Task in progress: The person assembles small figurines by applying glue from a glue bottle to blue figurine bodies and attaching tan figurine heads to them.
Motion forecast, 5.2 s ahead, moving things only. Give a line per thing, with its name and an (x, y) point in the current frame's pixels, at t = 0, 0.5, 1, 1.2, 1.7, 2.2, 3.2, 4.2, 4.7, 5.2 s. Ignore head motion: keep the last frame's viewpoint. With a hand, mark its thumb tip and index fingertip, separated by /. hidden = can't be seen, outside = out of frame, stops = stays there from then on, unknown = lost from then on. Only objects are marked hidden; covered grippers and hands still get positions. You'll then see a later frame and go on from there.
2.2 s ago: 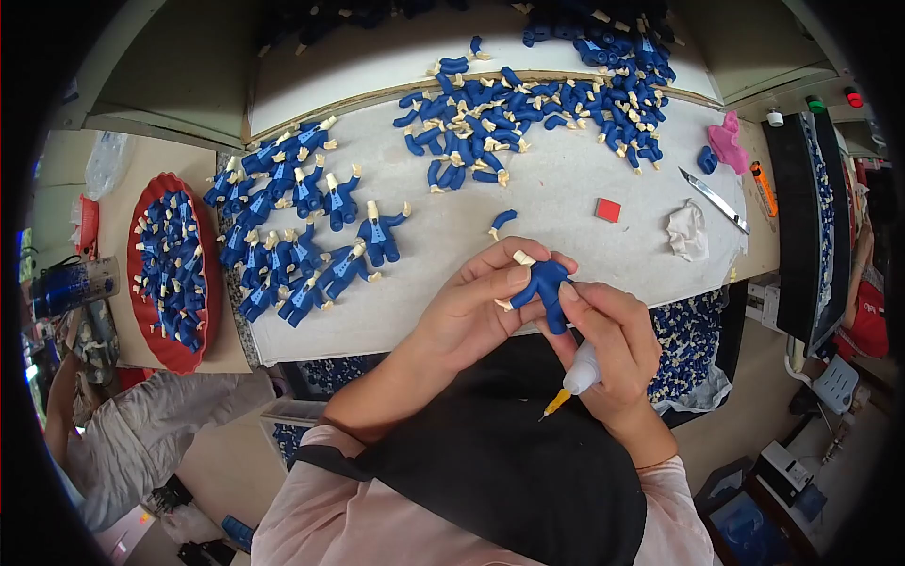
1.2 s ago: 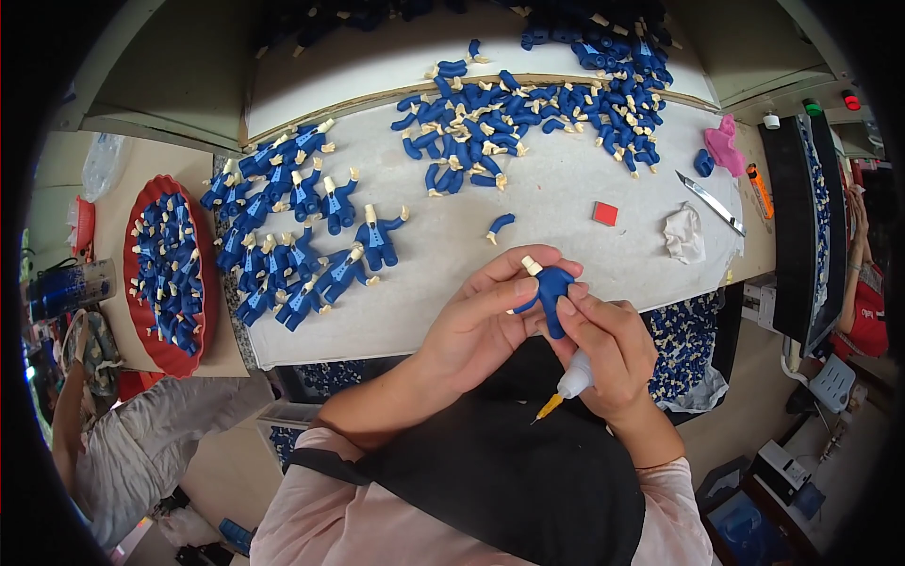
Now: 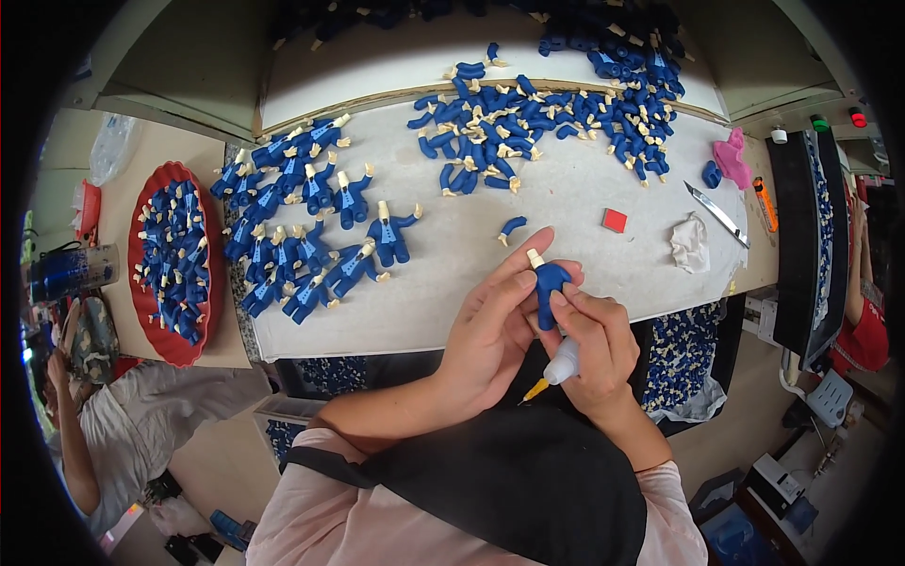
glue bottle with yellow nozzle: (563, 365) (582, 361) (630, 328) (640, 322) (660, 319) (655, 302) (637, 380) (630, 375) (628, 374) (635, 370)
blue figurine body: (549, 286) (518, 275) (389, 208) (396, 206) (415, 202) stops
blue figurine body: hidden hidden hidden hidden hidden (483, 167) (567, 297) (566, 284) (564, 283) (570, 296)
left hand: (526, 275)/(547, 239) (525, 280)/(527, 216) (426, 230)/(423, 190) (437, 176)/(418, 123) (447, 4)/outside (484, 176)/(468, 163) (546, 274)/(572, 265) (550, 277)/(571, 258) (549, 266)/(575, 252) (548, 271)/(578, 263)
right hand: (550, 316)/(556, 298) (542, 328)/(566, 298) (590, 301)/(618, 273) (600, 298)/(630, 268) (637, 313)/(681, 281) (631, 309)/(653, 270) (584, 400)/(652, 376) (585, 385)/(647, 366) (583, 388)/(646, 363) (587, 388)/(655, 363)

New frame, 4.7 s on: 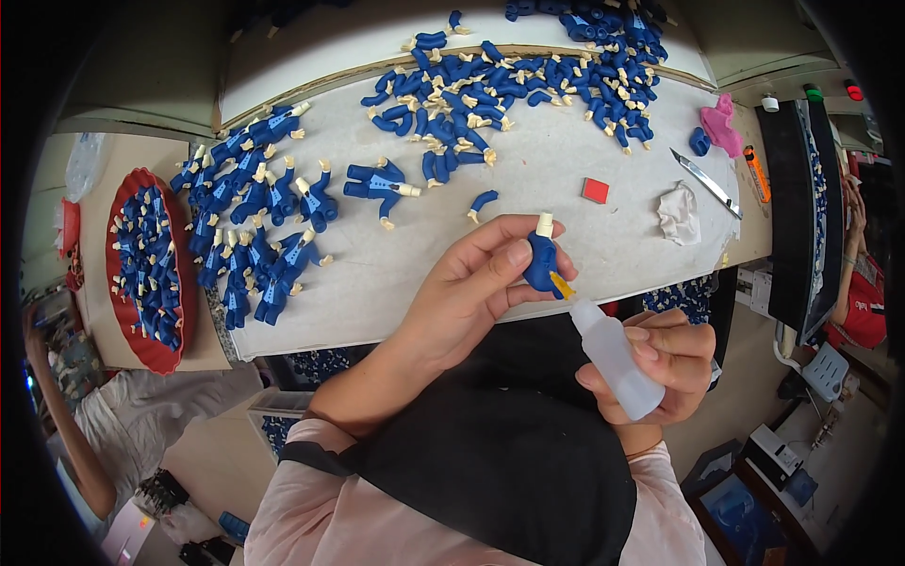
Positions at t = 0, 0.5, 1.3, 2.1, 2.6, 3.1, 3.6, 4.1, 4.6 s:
glue bottle with yellow nozzle: (615, 361) (622, 356) (633, 360) (645, 188) (640, 318) (615, 338) (602, 354) (567, 366) (591, 359)
blue figurine body: (542, 262) (550, 276) (541, 266) (478, 245) (545, 251) (552, 258) (549, 267) (533, 255) (547, 279)
blue figurine arm with tan hand: hidden hidden hidden (617, 154) (578, 253) (566, 259) (561, 270) (549, 279) (537, 287)
left hand: (523, 245)/(553, 228) (524, 249)/(557, 239) (518, 244)/(548, 231) (445, 232)/(474, 206) (524, 238)/(543, 214) (536, 251)/(550, 226) (537, 267)/(550, 231) (532, 280)/(543, 229) (523, 269)/(556, 238)
right hand: (566, 376)/(634, 350) (570, 376)/(644, 349) (573, 376)/(645, 349) (624, 172)/(631, 165) (578, 270)/(592, 255) (569, 269)/(584, 262) (570, 288)/(579, 269) (552, 295)/(560, 282) (550, 309)/(569, 289)

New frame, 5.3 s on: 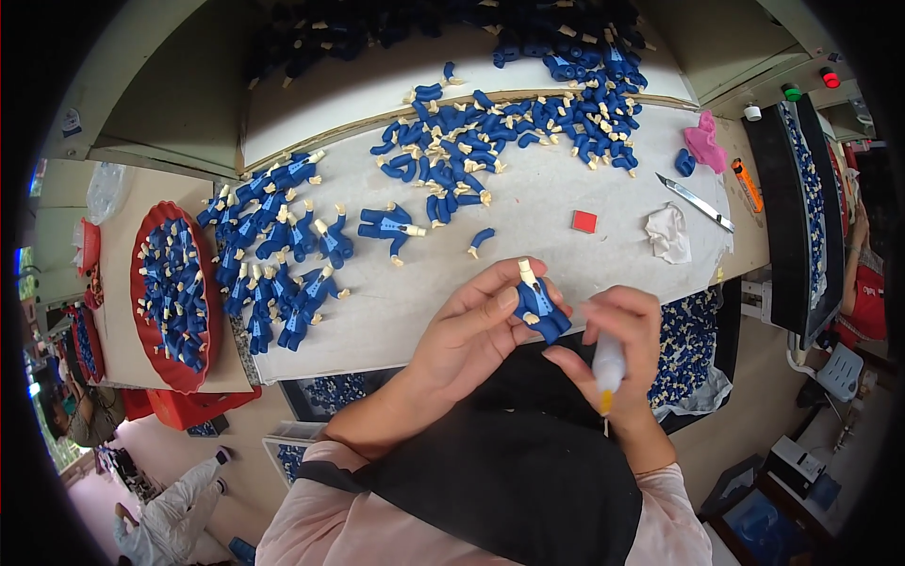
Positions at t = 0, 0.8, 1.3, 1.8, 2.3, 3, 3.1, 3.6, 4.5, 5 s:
glue bottle with yellow nozzle: (609, 364) (666, 345) (612, 378) (601, 374) (600, 370) (599, 367) (601, 365) (631, 354) (630, 277) (640, 334)
blue figurine body: (539, 306) (517, 296) (525, 313) (527, 313) (526, 313) (521, 296) (521, 297) (463, 275) (455, 268) (551, 298)
blue figurine arm with tan hand: (481, 238) (481, 238) (481, 238) (481, 238) (481, 238) (481, 238) (481, 238) (481, 238) (560, 261) (590, 296)
blue figurine arm with tan hand: (523, 310) (504, 277) hidden hidden hidden (501, 283) (500, 283) hidden hidden (533, 283)
left hand: (507, 292)/(542, 265) (506, 286)/(532, 254) (508, 299)/(538, 263) (511, 299)/(542, 266) (511, 300)/(535, 267) (518, 300)/(524, 261) (518, 300)/(524, 261) (443, 274)/(448, 231) (430, 259)/(437, 214) (549, 298)/(556, 262)
right hand: (554, 346)/(585, 309) (640, 358)/(682, 321) (565, 402)/(627, 368) (559, 394)/(620, 365) (556, 389)/(618, 364) (554, 388)/(612, 354) (558, 385)/(615, 353) (589, 366)/(649, 332) (569, 270)/(573, 254) (590, 306)/(604, 286)

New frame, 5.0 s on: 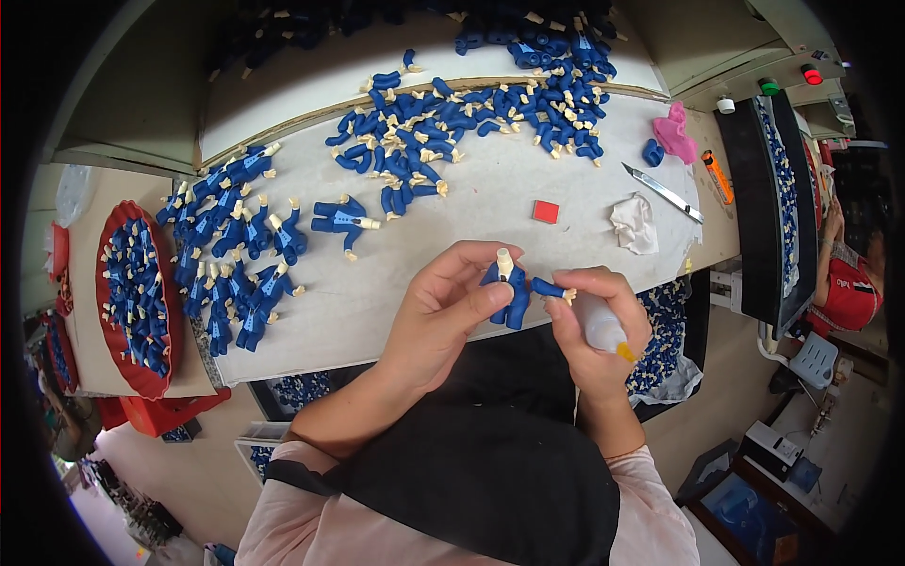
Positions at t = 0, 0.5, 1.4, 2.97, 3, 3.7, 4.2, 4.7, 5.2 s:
glue bottle with yellow nozzle: (604, 327) (579, 336) (558, 343) (561, 342) (558, 344) (528, 365) (538, 349) (575, 328) (573, 315)
blue figurine body: (508, 291) (502, 291) (498, 286) (504, 299) (503, 300) (490, 292) (472, 293) (333, 226) (319, 214)
blue figurine arm with tan hand: (549, 289) (528, 291) (520, 291) (521, 299) (520, 300) hidden hidden hidden (340, 203)
blue figurine arm with tan hand: (489, 276) (483, 278) (476, 286) hidden hidden (468, 298) hidden hidden hidden
left hand: (506, 291)/(513, 253) (501, 297)/(506, 258) (499, 297)/(506, 262) (500, 309)/(496, 286) (499, 309)/(496, 286) (462, 272)/(491, 255) (475, 297)/(484, 235) (367, 256)/(356, 235) (361, 21)/(355, 4)
right hand: (550, 298)/(564, 277) (532, 303)/(541, 286) (527, 304)/(533, 283) (520, 308)/(526, 289) (521, 308)/(526, 290) (503, 320)/(514, 284) (488, 329)/(506, 283) (521, 311)/(547, 271) (555, 327)/(574, 283)

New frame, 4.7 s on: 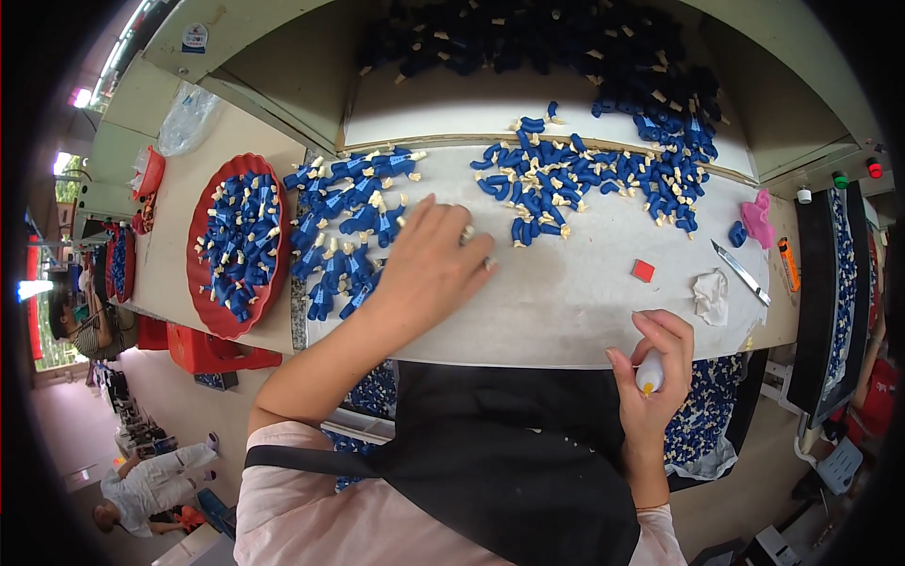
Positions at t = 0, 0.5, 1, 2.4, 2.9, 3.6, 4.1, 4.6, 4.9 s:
glue bottle with yellow nozzle: (649, 374) (648, 364) (671, 356) (649, 407) stops
blue figurine body: hidden hidden (529, 130) (603, 331) (601, 322) (597, 315) (598, 315) (600, 315) (604, 326)
left hand: (487, 272)/(483, 251) (513, 62)/(509, 45) (510, 115)/(525, 108) (592, 333)/(607, 307) (592, 332)/(601, 301) (591, 331)/(601, 294) unknown
right hand: (607, 351)/(638, 320) (629, 372)/(656, 335) (648, 367)/(671, 326) (602, 418)/(666, 404) (600, 414)/(660, 400) stops

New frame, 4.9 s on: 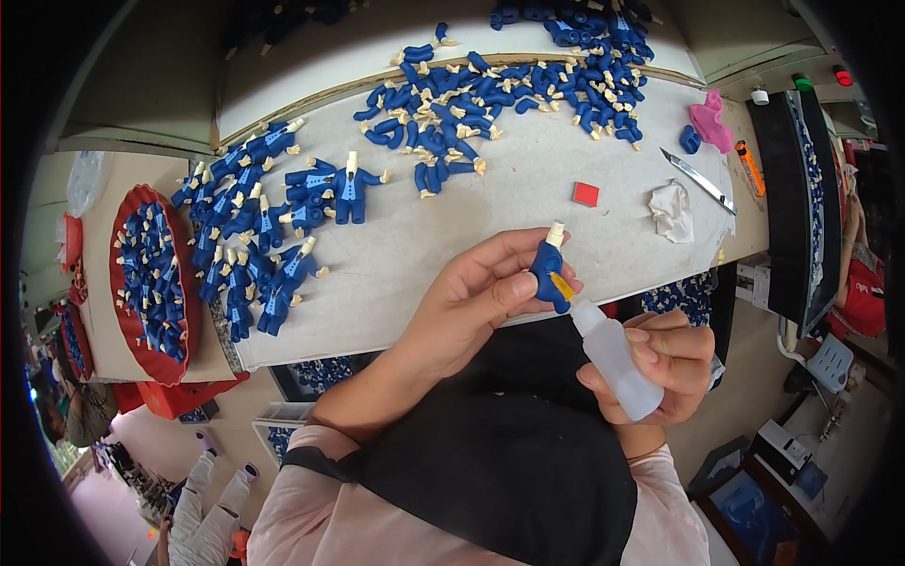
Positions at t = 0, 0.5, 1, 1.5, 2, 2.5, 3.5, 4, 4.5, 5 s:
glue bottle with yellow nozzle: (617, 361) (618, 360) (680, 333) (656, 153) (662, 164) (641, 298) (608, 339) (555, 367) (595, 347) (584, 358)
blue figurine body: (550, 272) (549, 274) (527, 252) (518, 250) (524, 248) (537, 258) (540, 267) (521, 264) (535, 278) (535, 282)
blue figurine arm with tan hand: hidden hidden hidden hidden (629, 145) (566, 257) (556, 272) (540, 278) (523, 284) (523, 288)
left hand: (536, 278)/(555, 235) (532, 280)/(551, 239) (517, 261)/(527, 221) (503, 259)/(516, 223) (512, 256)/(524, 220) (526, 267)/(535, 232) (532, 292)/(535, 237) (520, 289)/(528, 245) (506, 261)/(545, 245) (505, 262)/(550, 256)
right hand: (566, 375)/(633, 351) (569, 371)/(635, 350) (640, 335)/(702, 312) (642, 151)/(647, 132) (639, 161)/(644, 147) (574, 275)/(581, 258) (562, 283)/(563, 269) (542, 303)/(542, 290) (536, 322)/(564, 288) (540, 312)/(555, 294)

